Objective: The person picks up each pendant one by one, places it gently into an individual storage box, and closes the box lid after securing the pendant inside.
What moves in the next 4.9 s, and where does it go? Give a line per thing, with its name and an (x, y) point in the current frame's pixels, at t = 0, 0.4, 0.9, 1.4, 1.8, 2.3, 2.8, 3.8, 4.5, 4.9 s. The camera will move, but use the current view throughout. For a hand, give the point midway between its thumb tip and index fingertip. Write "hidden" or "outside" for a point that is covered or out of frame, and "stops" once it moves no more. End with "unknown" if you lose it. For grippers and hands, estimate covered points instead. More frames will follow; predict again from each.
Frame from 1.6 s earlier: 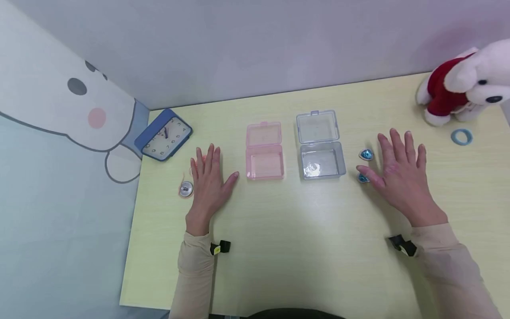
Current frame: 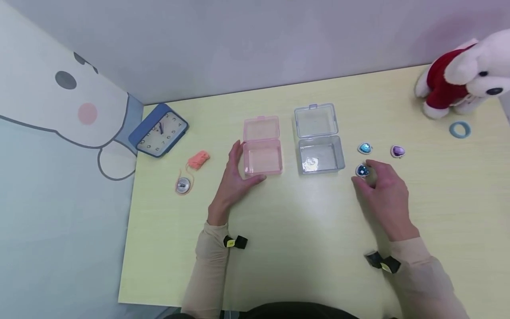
blue heart pendant: (363, 170) (361, 171) (361, 171) (361, 169) (361, 161) (361, 148) (334, 139) (258, 149) (250, 153) (251, 154)
right hand: (365, 171) (364, 171) (364, 171) (365, 168) (365, 159) (365, 146) (337, 137) (258, 149) (250, 153) (251, 155)

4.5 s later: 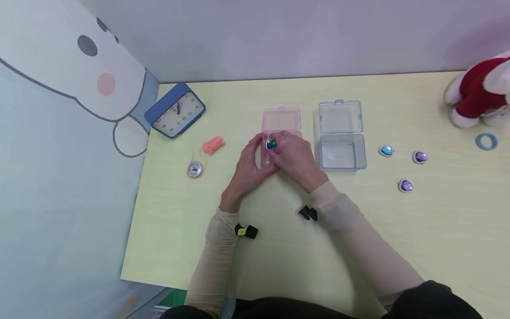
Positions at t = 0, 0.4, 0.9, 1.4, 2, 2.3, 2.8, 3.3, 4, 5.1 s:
blue heart pendant: (386, 151) (386, 151) (386, 151) (386, 151) (386, 151) (386, 151) (386, 151) (386, 151) (386, 149) (384, 140)
right hand: (269, 144) (270, 146) (269, 147) (267, 143) (302, 141) (343, 144) (397, 147) (396, 149) (392, 147) (387, 137)

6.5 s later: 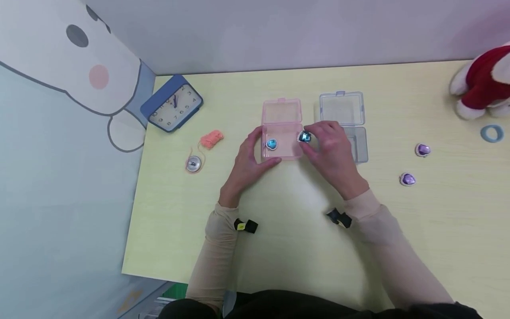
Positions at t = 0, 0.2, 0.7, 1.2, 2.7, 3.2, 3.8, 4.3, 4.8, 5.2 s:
blue heart pendant: (304, 136) (295, 138) (285, 140) (284, 141) stops
right hand: (305, 136) (295, 138) (284, 139) (282, 141) (324, 135) (378, 152) (412, 169) (415, 179) stops

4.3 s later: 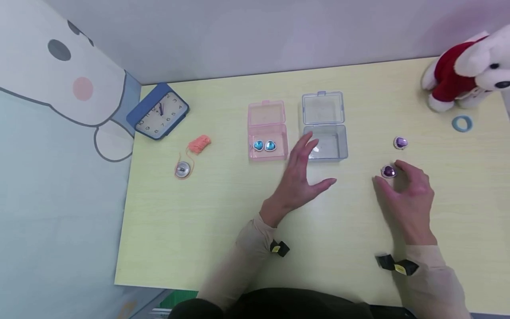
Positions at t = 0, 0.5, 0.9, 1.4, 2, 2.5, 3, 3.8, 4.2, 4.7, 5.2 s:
purple heart pendant: (388, 171) (388, 171) (388, 171) (378, 167) (363, 158) (359, 152) (358, 150) (359, 132) (333, 133) (314, 135) (311, 137)
left hand: (328, 161) (322, 148) (321, 143) (318, 140) stops
right hand: (394, 171) (394, 175) (393, 174) (384, 171) (369, 160) (363, 152) (359, 150) (360, 128) (334, 130) (316, 134) (313, 137)

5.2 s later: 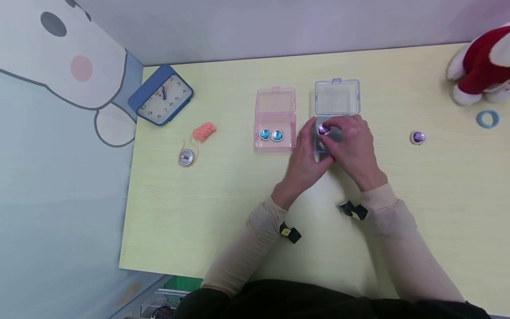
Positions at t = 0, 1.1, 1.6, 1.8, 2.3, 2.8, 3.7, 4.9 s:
purple heart pendant: (418, 137) (418, 137) (418, 137) (418, 137) (418, 137) (418, 137) (420, 137) (392, 132)
right hand: (325, 129) (325, 131) (365, 126) (392, 131) (431, 132) (427, 132) (427, 131) (398, 126)

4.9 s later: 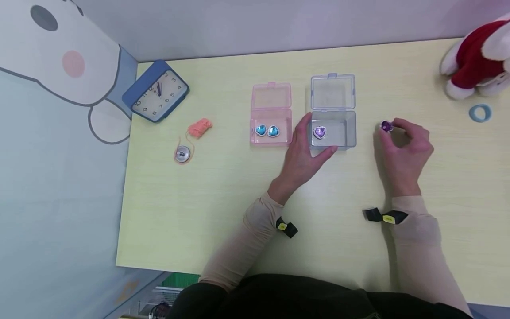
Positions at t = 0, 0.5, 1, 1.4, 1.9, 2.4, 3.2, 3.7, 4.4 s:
purple heart pendant: (386, 127) (378, 126) (370, 127) (363, 125) (345, 127) (337, 127) (336, 127) (339, 134) (339, 134)
right hand: (393, 122) (384, 121) (378, 124) (369, 122) (350, 124) (342, 125) (340, 125) (341, 125) (359, 96)

